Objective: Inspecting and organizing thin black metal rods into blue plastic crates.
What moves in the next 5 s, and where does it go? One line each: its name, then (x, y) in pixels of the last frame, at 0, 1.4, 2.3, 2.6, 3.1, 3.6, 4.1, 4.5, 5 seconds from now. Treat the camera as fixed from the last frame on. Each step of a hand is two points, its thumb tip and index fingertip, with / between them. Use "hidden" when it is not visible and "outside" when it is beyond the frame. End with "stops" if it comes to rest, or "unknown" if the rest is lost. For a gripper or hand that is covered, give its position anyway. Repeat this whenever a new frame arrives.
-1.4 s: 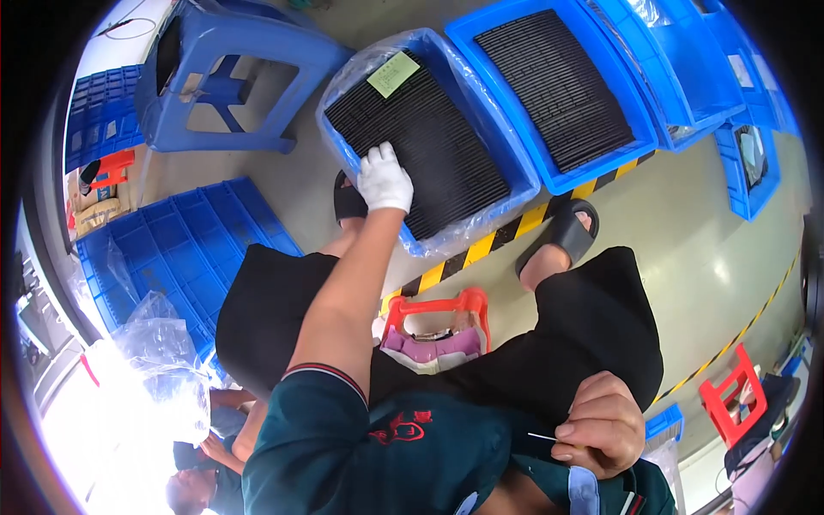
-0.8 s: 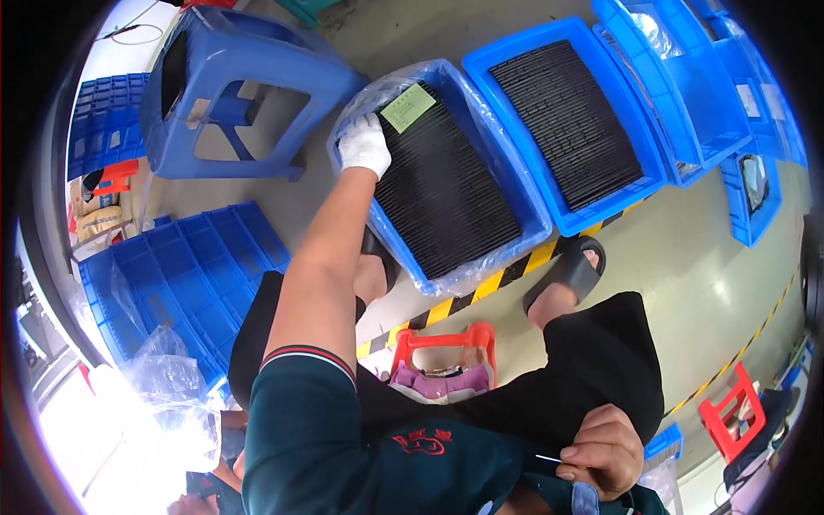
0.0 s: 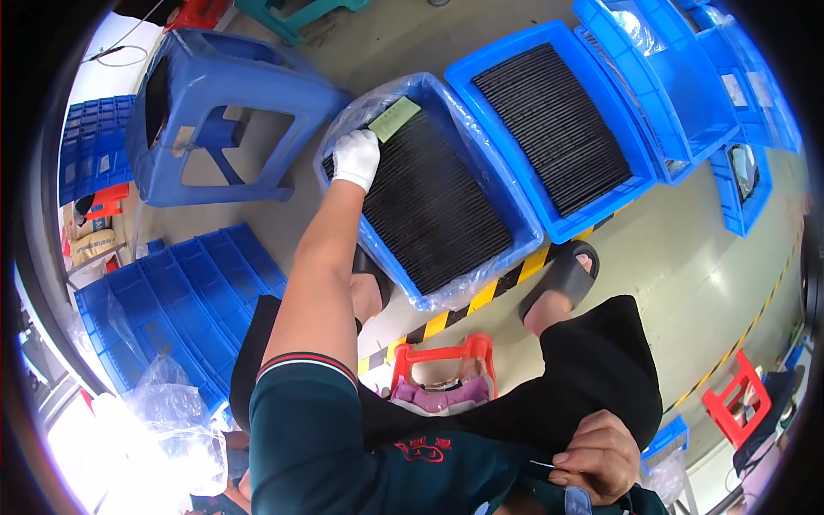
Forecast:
bundle of thin black rods: (367, 139) (445, 462) (418, 459) (439, 425) (292, 361) (262, 327) (330, 411) (391, 445) (402, 449)
left hand: (364, 142)/(362, 142) (457, 471)/(481, 456) (426, 479)/(487, 446) (445, 418)/(500, 402) (243, 328)/(268, 335) (219, 338)/(206, 300) (322, 415)/(352, 384) (400, 481)/(454, 437) (406, 499)/(456, 458)
right hand: (538, 484)/(558, 461) (381, 421)/(372, 377) (258, 392)/(249, 354) (312, 329)/(309, 295) (535, 316)/(507, 244) (436, 307)/(409, 291) (367, 339)/(351, 250) (321, 393)/(323, 318) (339, 393)/(338, 308)

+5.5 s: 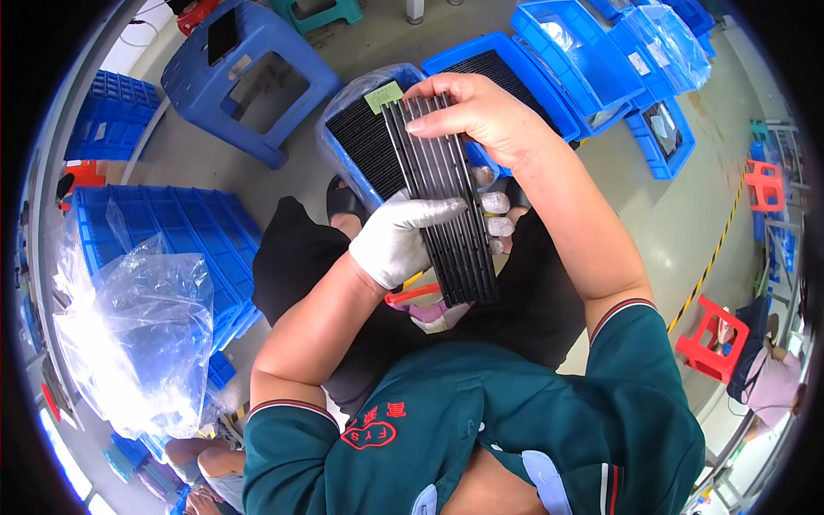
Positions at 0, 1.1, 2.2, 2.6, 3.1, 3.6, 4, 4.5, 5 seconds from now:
bundle of thin black rods: (443, 198) (437, 195) (434, 189) (431, 189) (432, 188) (408, 175) (408, 172) stops
left hand: (460, 199)/(495, 171) (458, 192)/(481, 168) (451, 186)/(475, 156) (453, 188)/(473, 156) (457, 192)/(470, 160) (433, 162)/(438, 139) (426, 163)/(436, 139) stops
right hand: (409, 129)/(401, 104) (416, 117)/(406, 95) (413, 107)/(414, 88) (415, 106)/(413, 87) (420, 102)/(416, 82) (442, 101)/(424, 97) (417, 122)/(405, 109) (408, 144)/(406, 131) (406, 128)/(405, 118)

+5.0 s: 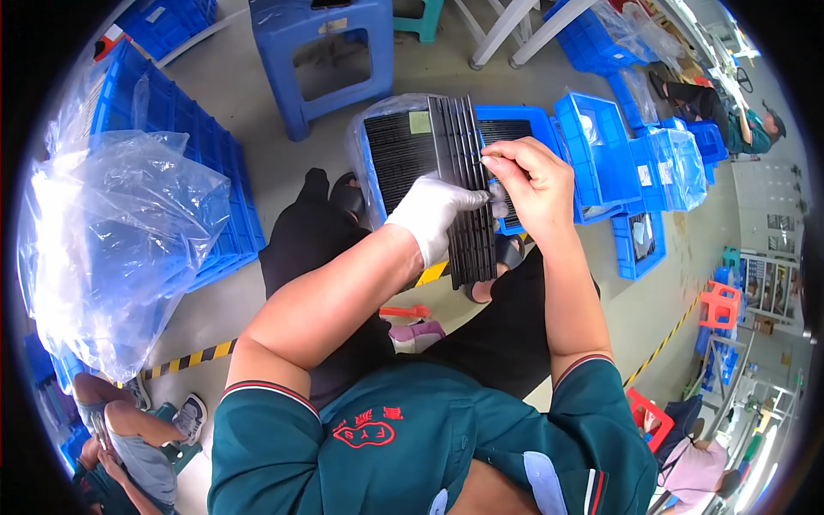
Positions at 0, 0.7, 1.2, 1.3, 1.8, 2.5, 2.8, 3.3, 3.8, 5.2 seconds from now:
right hand: (488, 161)/(492, 152) (477, 174)/(482, 166) (482, 164)/(484, 155) (482, 164)/(481, 154) (480, 176)/(486, 168) (488, 163)/(489, 154) (490, 167)/(490, 156) (500, 171)/(502, 162) (483, 178)/(485, 171) (485, 179)/(485, 169)

